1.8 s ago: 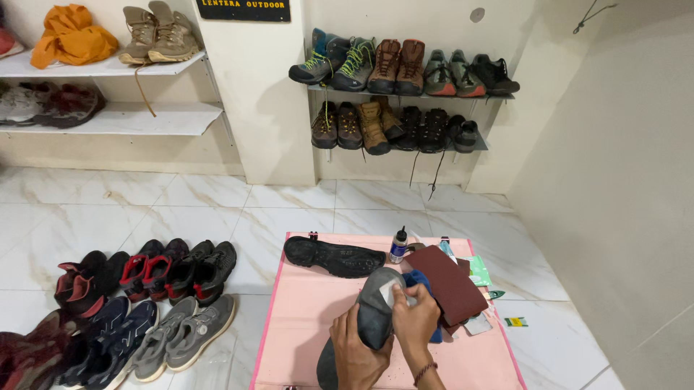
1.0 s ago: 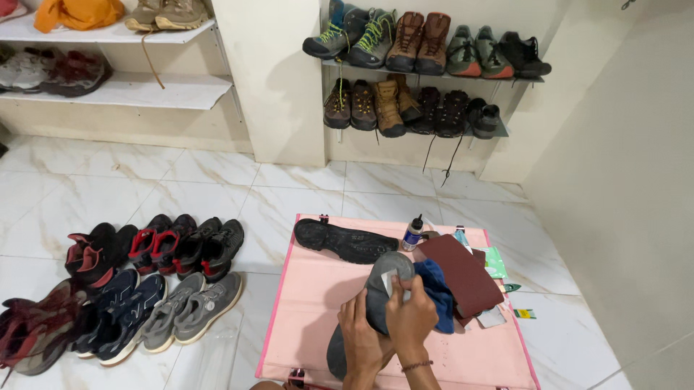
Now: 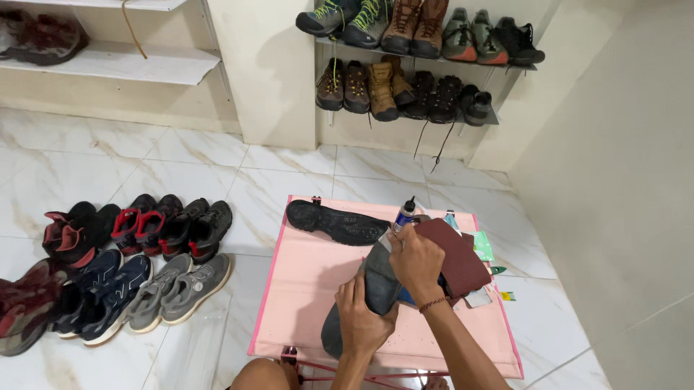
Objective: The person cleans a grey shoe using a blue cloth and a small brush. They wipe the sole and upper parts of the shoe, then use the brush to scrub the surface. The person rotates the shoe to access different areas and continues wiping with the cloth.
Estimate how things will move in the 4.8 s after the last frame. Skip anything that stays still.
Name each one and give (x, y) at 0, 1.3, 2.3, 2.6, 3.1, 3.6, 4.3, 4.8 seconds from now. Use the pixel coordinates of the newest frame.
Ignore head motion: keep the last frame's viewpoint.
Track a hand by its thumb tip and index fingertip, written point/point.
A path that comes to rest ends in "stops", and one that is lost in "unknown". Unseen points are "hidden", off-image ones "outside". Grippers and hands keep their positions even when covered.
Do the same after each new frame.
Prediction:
small folded piece of sandpaper: (389, 242) (402, 258) (394, 274) (385, 262) (380, 269) (387, 246) (422, 286) (407, 291)
left hand: (397, 300)/(363, 268) (400, 303)/(364, 274) (399, 306)/(366, 275) (391, 304)/(363, 275) (396, 300)/(363, 269) (397, 302)/(363, 272) (399, 302)/(360, 269) (396, 304)/(388, 254)
right hand: (390, 232)/(402, 243) (408, 252)/(412, 268) (398, 270)/(402, 288) (391, 255)/(396, 275) (383, 259)/(392, 270) (393, 238)/(398, 248) (428, 272)/(428, 290) (407, 269)/(412, 290)

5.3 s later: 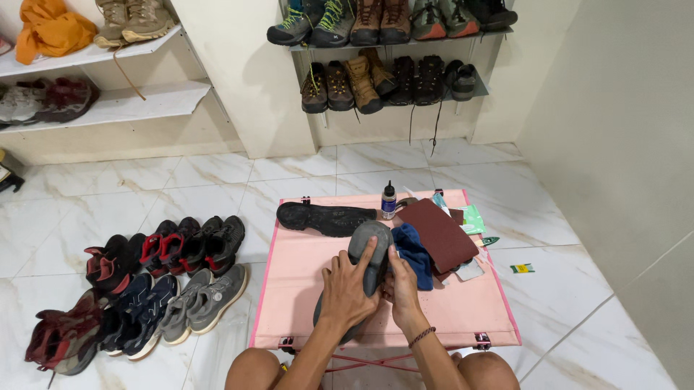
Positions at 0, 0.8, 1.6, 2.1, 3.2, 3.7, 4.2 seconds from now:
small folded piece of sandpaper: (389, 271) (411, 268) (420, 264) (399, 224) (403, 241) (389, 228) (378, 222)
left hand: (377, 287)/(375, 237) (380, 289)/(365, 224) (381, 290)/(346, 243) (384, 289)/(352, 253) (387, 294)/(359, 260) stops
right hand: (391, 246)/(397, 271) (423, 245)/(390, 239) (426, 244)/(415, 232) (392, 222)/(398, 224) (395, 236)/(397, 239) (383, 229)/(393, 230) (373, 224)/(381, 229)

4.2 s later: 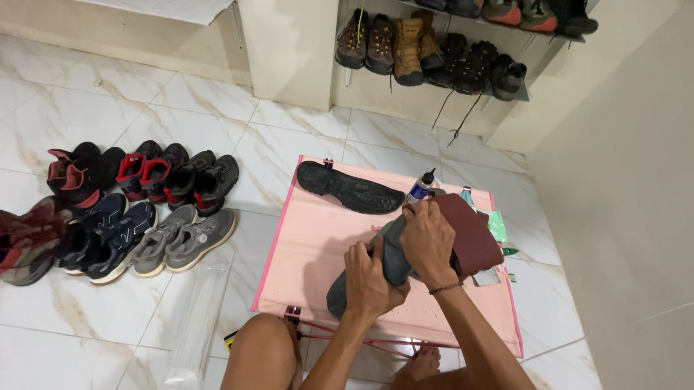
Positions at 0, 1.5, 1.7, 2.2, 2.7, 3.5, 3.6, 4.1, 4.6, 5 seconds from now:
grey hiking shoe: (383, 262) (385, 263) (385, 265) (385, 262) (385, 255) (385, 257) (384, 256) (382, 251) (365, 242) (365, 241)
small folded piece of sandpaper: (413, 209) hidden hidden hidden (436, 224) (423, 252) (426, 248) (458, 291) (436, 329) (436, 329)
left hand: (402, 283)/(381, 239) (403, 285)/(385, 240) (404, 284)/(384, 240) (403, 282)/(382, 238) (399, 278)/(377, 235) (401, 270)/(378, 235) (404, 277)/(378, 235) (403, 279)/(373, 230) (384, 261)/(355, 229) (391, 258)/(351, 223)
right hand: (408, 210)/(415, 217) (398, 234)/(411, 238) (402, 233)/(413, 238) (407, 231)/(417, 235) (429, 225)/(434, 228) (411, 248)/(417, 257) (413, 243)/(420, 248) (440, 256)/(439, 269) (432, 269)/(426, 268) (415, 250)/(416, 249)

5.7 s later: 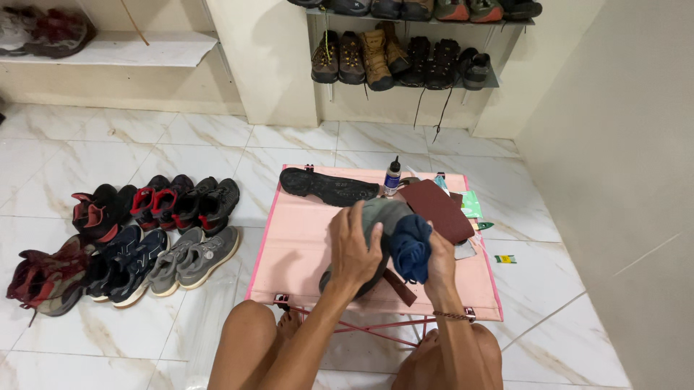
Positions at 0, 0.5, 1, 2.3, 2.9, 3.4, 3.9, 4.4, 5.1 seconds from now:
grey hiking shoe: (369, 238) (372, 246) (374, 238) (360, 239) (358, 238) (357, 241) (353, 239) stops
blue cloth: (411, 248) (411, 290) (432, 265) (314, 247) (330, 256) (340, 233) (325, 212) (290, 226) (314, 276)
left hand: (381, 225)/(363, 201) (411, 279)/(411, 257) (365, 287)/(389, 236) (364, 264)/(343, 228) (357, 263)/(341, 227) (361, 263)/(340, 228) (359, 258)/(336, 225) (354, 260)/(337, 226) (363, 254)/(335, 225)
right hand: (426, 223)/(417, 224) (434, 228)/(419, 240) (478, 237)/(460, 231) (373, 255)/(374, 224) (367, 269)/(377, 240) (372, 254)/(388, 226) (380, 230)/(393, 198) (359, 242)/(359, 216) (387, 265)/(393, 267)

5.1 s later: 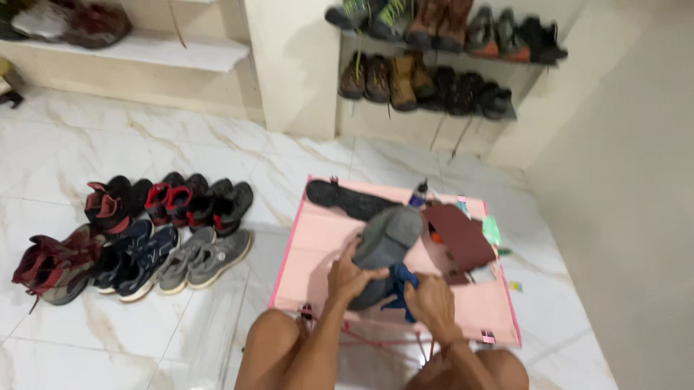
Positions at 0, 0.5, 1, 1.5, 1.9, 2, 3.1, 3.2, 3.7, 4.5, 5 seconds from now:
grey hiking shoe: (380, 251) (378, 252) (375, 253) (372, 252) (373, 249) (371, 247) (356, 251) (362, 254) (358, 243) (362, 211) (371, 205)
blue cloth: (402, 289) (401, 244) (404, 219) (416, 228) (399, 256) (389, 265) (376, 273) (386, 286) (365, 291) (407, 261) (383, 312)
left hand: (389, 271)/(359, 240) (385, 274)/(358, 243) (380, 270)/(362, 243) (378, 269)/(362, 240) (375, 271)/(362, 242) (369, 272)/(362, 243) (355, 265)/(349, 244) (362, 265)/(352, 242) (350, 248)/(327, 240) (350, 212)/(342, 215) (350, 199)/(352, 212)
right hand: (407, 284)/(412, 287) (403, 259)/(406, 231) (416, 220)/(411, 201) (430, 228)/(420, 215) (409, 259)/(411, 247) (401, 265)/(397, 265) (380, 286)/(377, 259) (392, 296)/(384, 283) (364, 312)/(367, 275) (423, 271)/(408, 238) (396, 324)/(381, 296)

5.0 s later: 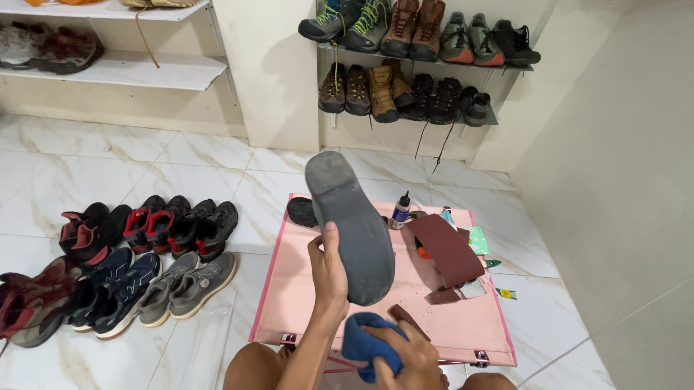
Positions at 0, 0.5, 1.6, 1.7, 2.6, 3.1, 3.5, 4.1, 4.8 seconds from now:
grey hiking shoe: (351, 229) (352, 228) (373, 245) (379, 248) (367, 282) (382, 288) (342, 244) (343, 261) (344, 262)
blue cloth: (369, 342) (372, 335) (461, 345) (462, 305) (399, 237) (441, 266) (390, 288) (370, 258) (356, 296)
left hand: (327, 225)/(332, 236) (320, 222)/(351, 225) (325, 249)/(373, 249) (327, 251)/(374, 251) (347, 278)/(358, 278) (362, 282)/(367, 275) (363, 269)/(323, 249) (350, 312)/(331, 261) (332, 305)/(331, 265)
right hand: (383, 355)/(366, 326) (363, 344)/(382, 329) (434, 335)/(433, 327) (462, 316)/(450, 279) (396, 233)/(403, 213) (437, 252)/(435, 243) (390, 278)/(384, 269) (367, 273)/(367, 245) (361, 301)/(360, 283)

